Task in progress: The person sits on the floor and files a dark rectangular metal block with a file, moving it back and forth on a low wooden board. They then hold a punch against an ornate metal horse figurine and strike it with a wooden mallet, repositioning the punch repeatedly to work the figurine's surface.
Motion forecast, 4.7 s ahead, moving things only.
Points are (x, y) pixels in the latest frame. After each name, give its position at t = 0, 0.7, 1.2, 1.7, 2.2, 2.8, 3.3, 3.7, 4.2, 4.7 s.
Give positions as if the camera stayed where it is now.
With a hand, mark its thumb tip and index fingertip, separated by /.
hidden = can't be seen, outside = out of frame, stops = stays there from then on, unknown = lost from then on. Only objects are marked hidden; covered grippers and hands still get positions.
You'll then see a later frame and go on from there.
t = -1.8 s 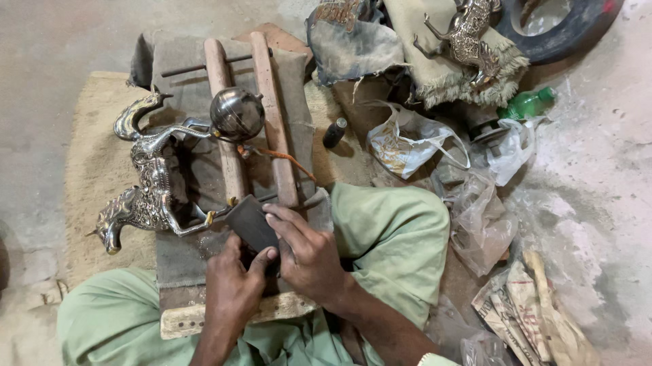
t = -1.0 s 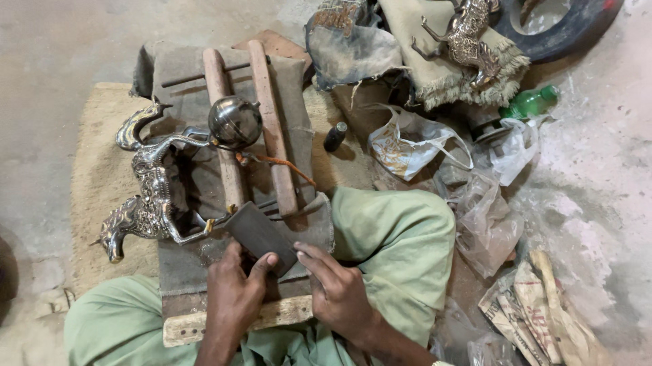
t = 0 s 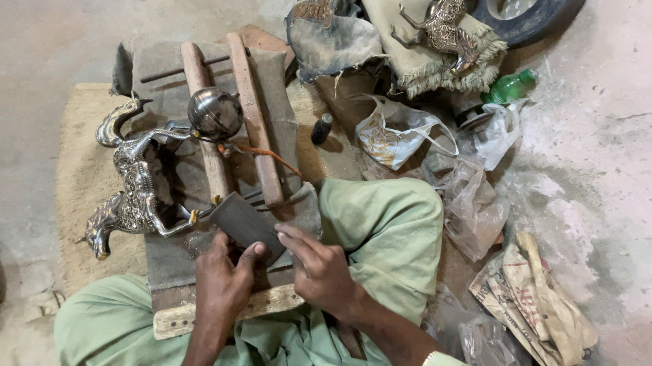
right hand: (293, 253)/(281, 235) (275, 235)/(264, 219) (278, 237)/(265, 220) (279, 240)/(265, 221) (280, 238)/(264, 221) (300, 260)/(281, 238) (301, 257)/(284, 239) (291, 252)/(277, 233) (301, 259)/(283, 237) (298, 252)/(284, 236)

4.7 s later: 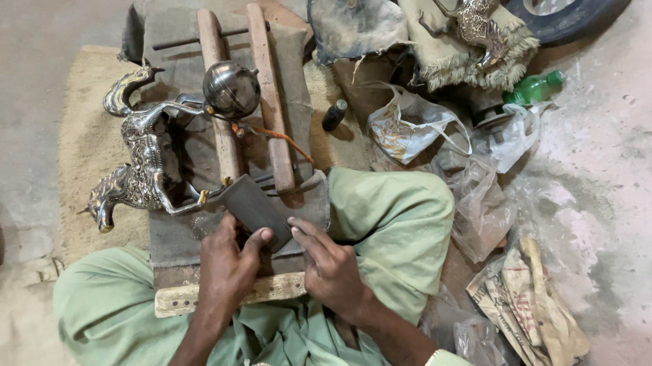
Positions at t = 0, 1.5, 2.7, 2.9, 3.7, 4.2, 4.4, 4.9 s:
dark rectangular block: (257, 210) (259, 209) (267, 209) stops
left hand: (267, 230)/(250, 221) (268, 231)/(256, 218) (277, 231)/(263, 212) (276, 231)/(261, 213) (278, 227)/(263, 211) (278, 226)/(261, 205) (279, 227)/(263, 208) (278, 227)/(262, 211)
right hand: (300, 238)/(288, 221) (295, 224)/(282, 205) (302, 236)/(290, 218) (306, 239)/(293, 221) (302, 231)/(290, 212) (296, 222)/(285, 205) (315, 243)/(302, 227) (314, 243)/(302, 226)

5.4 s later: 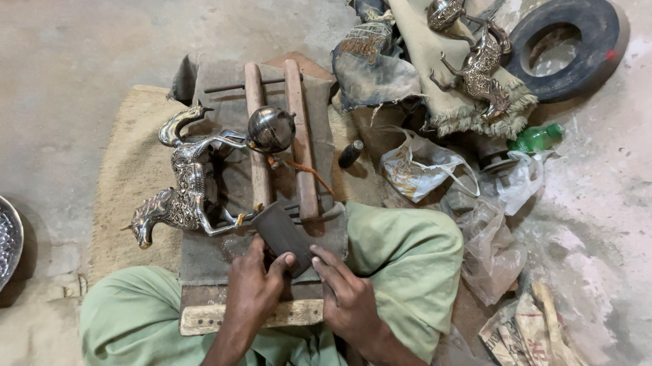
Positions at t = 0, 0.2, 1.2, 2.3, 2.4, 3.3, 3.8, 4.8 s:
small thin metal tool: hidden (311, 268) (326, 285) (328, 285) (317, 273) (326, 286) (326, 287) (319, 277)
right hand: (324, 275)/(313, 257) (308, 254)/(299, 237) (324, 274)/(313, 254) (324, 273)/(313, 254) (314, 260)/(305, 243) (321, 270)/(312, 255) (323, 274)/(312, 257) (320, 269)/(308, 249)

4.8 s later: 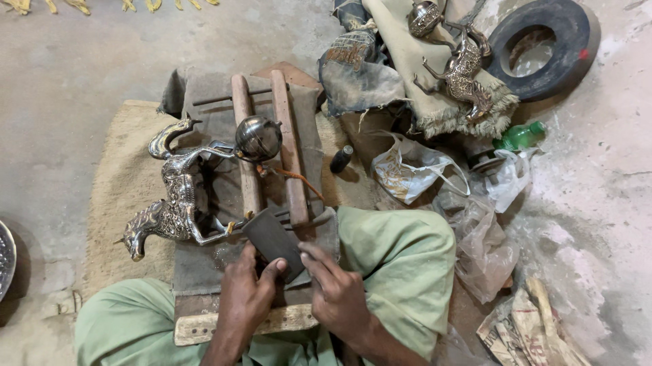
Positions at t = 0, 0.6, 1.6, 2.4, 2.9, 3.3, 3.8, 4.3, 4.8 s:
dark rectangular block: (275, 244) (278, 245) (277, 247) (264, 242) (262, 238) (269, 243) stops
small thin metal tool: (315, 283) (323, 294) (318, 289) hidden hidden (301, 274) (307, 276) stops
right hand: (316, 275)/(303, 255) (320, 282)/(309, 265) (315, 277)/(304, 259) (290, 256)/(281, 237) (290, 253)/(279, 235) (301, 265)/(290, 246) (303, 265)/(293, 247) (308, 268)/(297, 249) (305, 267)/(297, 251)

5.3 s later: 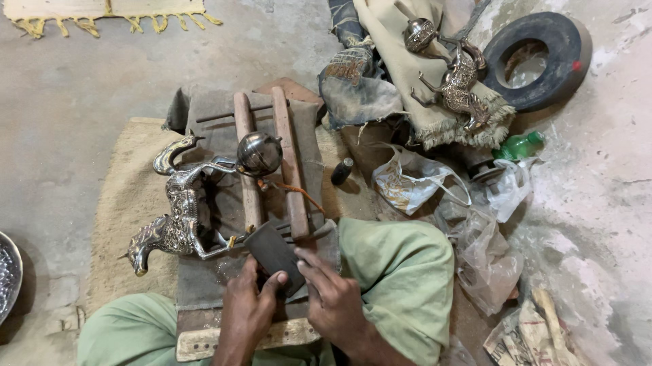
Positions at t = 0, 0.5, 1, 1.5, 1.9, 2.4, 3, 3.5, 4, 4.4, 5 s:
dark rectangular block: (275, 257) (278, 257) (277, 257) (277, 257) (276, 257) (278, 255) (275, 250) (275, 246) (275, 245) (281, 250) (272, 243)
small thin metal tool: (313, 291) (315, 290) (316, 291) (314, 291) (320, 300) (321, 301) (308, 282) (306, 274) (306, 273) (321, 293) (300, 268)
left hand: (283, 273)/(270, 263) (286, 273)/(271, 255) (287, 274)/(270, 260) (288, 272)/(271, 254) (283, 272)/(270, 256) (284, 271)/(272, 256) (283, 266)/(271, 253) stops
right hand: (309, 280)/(300, 264) (311, 279)/(302, 262) (312, 281)/(302, 263) (311, 280)/(300, 262) (312, 285)/(303, 270) (316, 287)/(306, 271) (304, 270)/(295, 253) (305, 264)/(294, 247) (306, 263)/(296, 248) (319, 281)/(307, 264) (302, 261)/(292, 244)

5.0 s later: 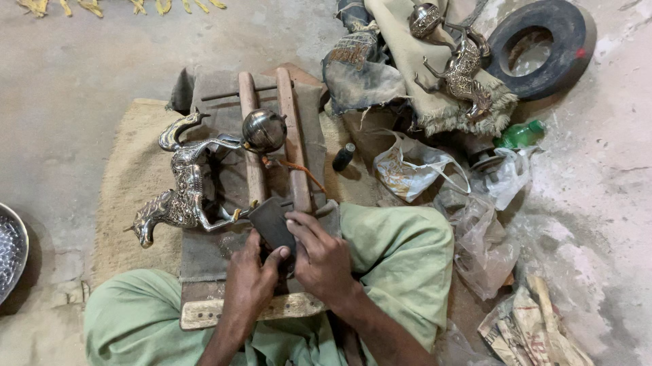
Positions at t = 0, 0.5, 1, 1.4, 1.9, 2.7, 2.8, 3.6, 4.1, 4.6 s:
dark rectangular block: (273, 227) (273, 230) (270, 229) (277, 234) (276, 235) (280, 236) (276, 235) (277, 235) (286, 235) (291, 237)
small thin metal tool: (301, 250) (301, 250) (297, 248) (311, 265) (306, 260) (323, 286) (309, 266) (313, 271) (331, 252) hidden
left hand: (283, 252)/(272, 234) (285, 251)/(271, 236) (283, 253)/(271, 239) (285, 250)/(273, 235) (286, 250)/(274, 233) (286, 253)/(274, 236) (283, 253)/(272, 238) (284, 252)/(270, 235) (291, 253)/(279, 235) (299, 260)/(278, 247)
right hand: (302, 244)/(293, 227) (302, 244)/(292, 228) (299, 244)/(290, 227) (310, 253)/(299, 237) (306, 249)/(297, 234) (320, 270)/(305, 250) (309, 257)/(297, 237) (309, 257)/(294, 234) (324, 260)/(324, 241) (328, 260)/(319, 244)

